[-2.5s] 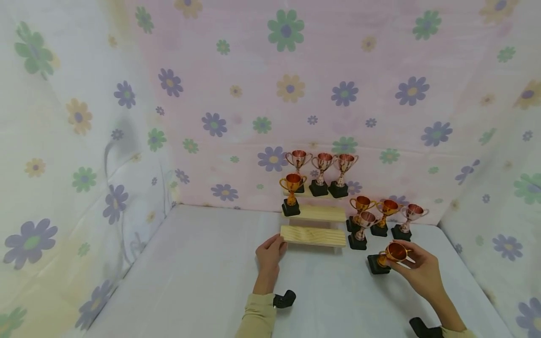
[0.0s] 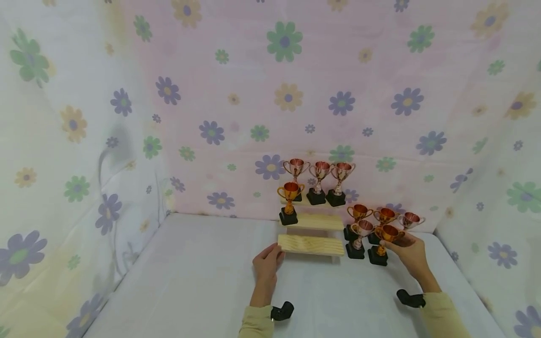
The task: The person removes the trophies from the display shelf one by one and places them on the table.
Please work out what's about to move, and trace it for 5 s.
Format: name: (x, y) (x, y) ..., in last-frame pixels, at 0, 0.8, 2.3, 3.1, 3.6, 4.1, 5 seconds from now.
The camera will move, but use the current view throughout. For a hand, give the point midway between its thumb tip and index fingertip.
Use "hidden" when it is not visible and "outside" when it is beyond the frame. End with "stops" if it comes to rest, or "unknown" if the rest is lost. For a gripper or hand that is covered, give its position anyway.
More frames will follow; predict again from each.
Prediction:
small gold trophy: (289, 203) (289, 203) (289, 203) (290, 204) (293, 210) (311, 232) (402, 277)
right hand: (380, 235) (373, 270) (287, 189) (283, 192) (288, 200) (305, 224) (399, 268)

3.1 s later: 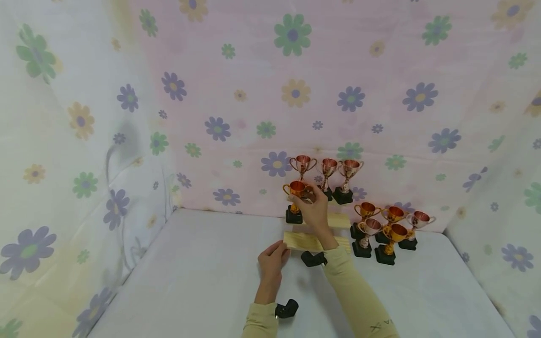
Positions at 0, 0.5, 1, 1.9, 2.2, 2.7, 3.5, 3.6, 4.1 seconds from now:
small gold trophy: (296, 202) (299, 208) (317, 230) (410, 277) (422, 265) (416, 252) stops
right hand: (290, 190) (294, 198) (312, 222) (408, 268) (422, 257) (416, 241) (417, 238) (417, 237) (420, 268)

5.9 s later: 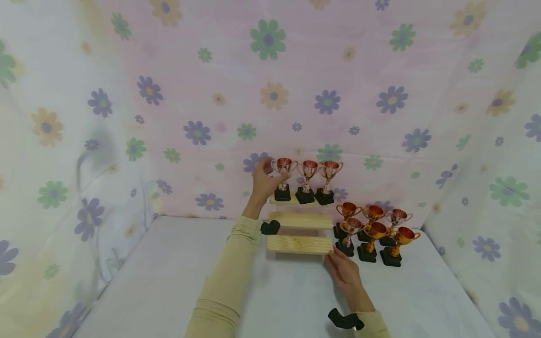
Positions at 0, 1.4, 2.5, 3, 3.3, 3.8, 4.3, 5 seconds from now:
small rose-copper trophy: (283, 178) (253, 194) (254, 213) stops
left hand: (275, 165) (248, 184) (251, 203) (251, 202) (251, 205) (239, 205) (245, 196) (293, 169)

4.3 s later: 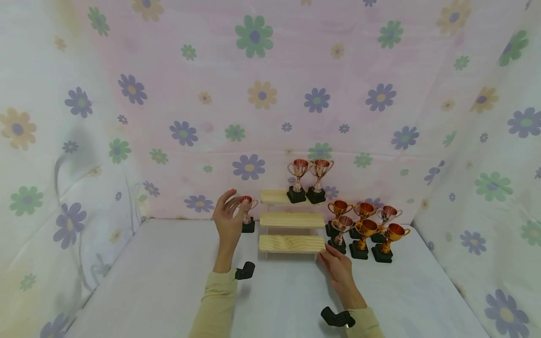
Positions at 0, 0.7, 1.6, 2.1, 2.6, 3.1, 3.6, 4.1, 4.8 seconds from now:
small rose-copper trophy: (298, 180) (298, 180) (295, 179) (284, 187) (264, 206) (238, 221) (224, 224) (224, 220) (224, 214)
left hand: (236, 197) (284, 169) (291, 168) (280, 177) (256, 194) (229, 210) (217, 216) (217, 210) (219, 204)

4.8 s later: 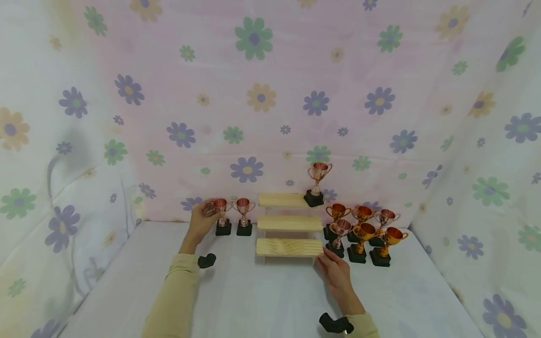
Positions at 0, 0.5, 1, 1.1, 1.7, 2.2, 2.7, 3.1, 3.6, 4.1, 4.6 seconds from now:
small rose-copper trophy: (316, 184) (316, 184) (316, 184) (316, 184) (316, 184) (316, 184) (317, 184) (316, 184) (312, 194) (284, 222) (247, 238)
left hand: (216, 207) (212, 213) (202, 219) (202, 215) (269, 198) (300, 185) (313, 171) (319, 170) (313, 183) (284, 212) (240, 229)

